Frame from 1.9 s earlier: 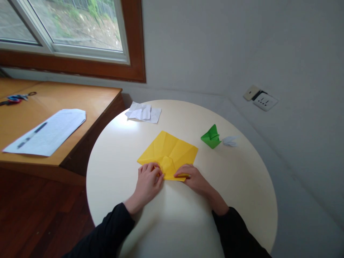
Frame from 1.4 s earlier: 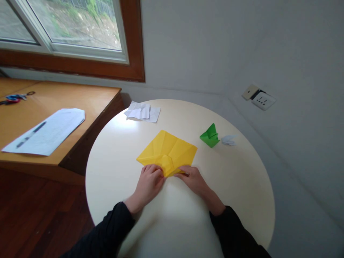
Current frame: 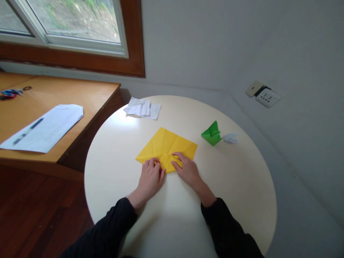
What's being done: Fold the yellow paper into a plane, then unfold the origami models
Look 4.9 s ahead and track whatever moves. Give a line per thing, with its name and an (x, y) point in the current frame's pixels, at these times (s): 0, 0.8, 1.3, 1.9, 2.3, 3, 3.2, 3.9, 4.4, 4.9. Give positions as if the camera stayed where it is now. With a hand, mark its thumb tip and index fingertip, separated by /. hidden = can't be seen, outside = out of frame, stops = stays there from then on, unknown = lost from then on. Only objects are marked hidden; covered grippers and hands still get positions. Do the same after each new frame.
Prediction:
left hand: (163, 169)/(162, 172) (163, 169)/(163, 170) (163, 169)/(163, 170) (162, 172)/(163, 173) (156, 180)/(162, 177) (159, 183)/(164, 175) (160, 184)/(165, 175) (161, 186)/(168, 175) (162, 186)/(167, 173) (163, 186)/(167, 172)
right hand: (173, 161)/(172, 155) (174, 160)/(171, 155) (174, 160)/(171, 157) (174, 160)/(171, 159) (174, 160)/(171, 159) (175, 161)/(170, 158) (176, 166)/(175, 152) (177, 165)/(181, 173) (176, 161)/(176, 165) (174, 159)/(175, 161)

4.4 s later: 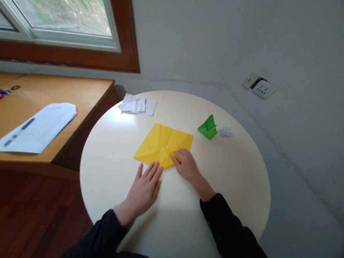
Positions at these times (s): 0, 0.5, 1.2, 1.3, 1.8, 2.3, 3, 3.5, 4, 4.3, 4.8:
left hand: (159, 181)/(164, 168) (159, 181)/(164, 167) (160, 182)/(165, 168) (160, 181)/(165, 167) (163, 179)/(166, 167) (170, 179)/(169, 165) (171, 180)/(168, 164) (159, 179)/(166, 174) (158, 181)/(167, 173) stops
right hand: (172, 156)/(173, 160) (171, 155)/(172, 156) (171, 155)/(172, 155) (171, 154)/(172, 155) (172, 155)/(173, 155) (172, 155)/(173, 154) (171, 156)/(172, 154) (176, 169)/(176, 171) (174, 158)/(177, 164) (174, 157)/(176, 160) (174, 157)/(176, 159)

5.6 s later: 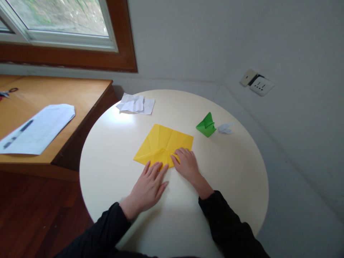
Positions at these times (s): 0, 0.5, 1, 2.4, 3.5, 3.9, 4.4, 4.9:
yellow paper sheet: (163, 146) (163, 146) (164, 146) (163, 147) (165, 155) stops
left hand: (167, 183)/(169, 167) (166, 181)/(168, 167) (166, 181)/(168, 166) (166, 181)/(168, 166) (160, 175)/(159, 163) stops
right hand: (173, 155)/(175, 158) (173, 155)/(175, 157) (181, 157)/(183, 152) (189, 170)/(181, 160) (172, 185)/(165, 180) (179, 179)/(172, 171) stops

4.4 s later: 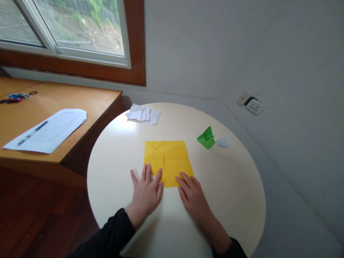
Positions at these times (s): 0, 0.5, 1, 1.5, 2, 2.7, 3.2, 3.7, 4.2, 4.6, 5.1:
yellow paper sheet: (167, 162) (168, 162) (167, 162) (168, 163) (171, 176) (173, 184) (172, 187) (172, 192) (171, 197) (167, 192) (151, 174)
left hand: (162, 182)/(161, 169) (161, 182)/(161, 169) (162, 183)/(161, 169) (166, 181)/(161, 166) (157, 179)/(159, 167) (158, 181)/(160, 168) (155, 179)/(159, 167) (156, 181)/(160, 169) (156, 181)/(163, 172) (159, 173)/(164, 171) (169, 180)/(175, 173)
right hand: (181, 187)/(175, 178) (181, 187)/(175, 178) (181, 187)/(175, 178) (181, 187)/(174, 179) (172, 187)/(169, 191) (166, 174)/(162, 163) (165, 178)/(162, 164) (165, 157)/(163, 149) (168, 163)/(169, 156) (179, 160)/(175, 157) (182, 201)/(171, 184)

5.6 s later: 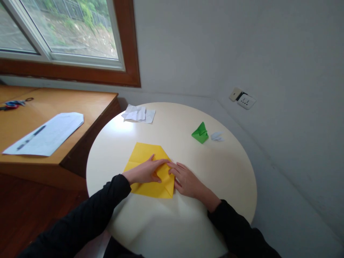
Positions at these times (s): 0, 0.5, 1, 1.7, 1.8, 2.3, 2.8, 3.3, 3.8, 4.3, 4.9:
yellow paper sheet: (149, 169) (146, 164) (145, 162) stops
left hand: (161, 179)/(171, 164) (160, 189)/(166, 180) (156, 176)/(156, 183) (156, 184)/(156, 173) (157, 187)/(157, 176) (154, 179)/(152, 169) (155, 179)/(153, 166) (156, 179)/(153, 166) (155, 189)/(161, 178) (146, 188)/(156, 182) (150, 186)/(155, 186)
right hand: (174, 180)/(167, 175) (171, 178)/(165, 176) (169, 175)/(167, 179) (167, 178)/(166, 179) (167, 180)/(167, 180) (167, 174)/(167, 178) (167, 173)/(166, 176) (167, 172)/(165, 176) (167, 172)/(165, 175) (168, 181)/(164, 182) (167, 184)/(164, 182)

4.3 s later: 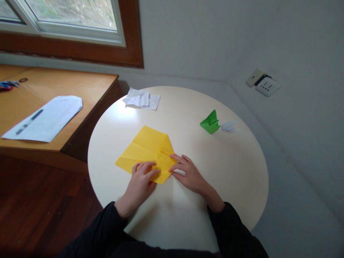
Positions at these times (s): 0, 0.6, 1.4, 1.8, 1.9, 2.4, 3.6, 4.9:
left hand: (150, 178)/(160, 173) (155, 177)/(160, 177) (157, 170)/(153, 177) (156, 169)/(151, 177) (156, 169)/(151, 176) (157, 170)/(150, 178) (154, 177)/(156, 179) (150, 169)/(146, 177)
right hand: (173, 172)/(169, 173) (171, 175)/(169, 173) (169, 166)/(170, 170) (167, 165)/(168, 166) (167, 164)/(168, 166) (168, 164)/(168, 166) (164, 173)/(164, 176) (161, 163)/(162, 168)

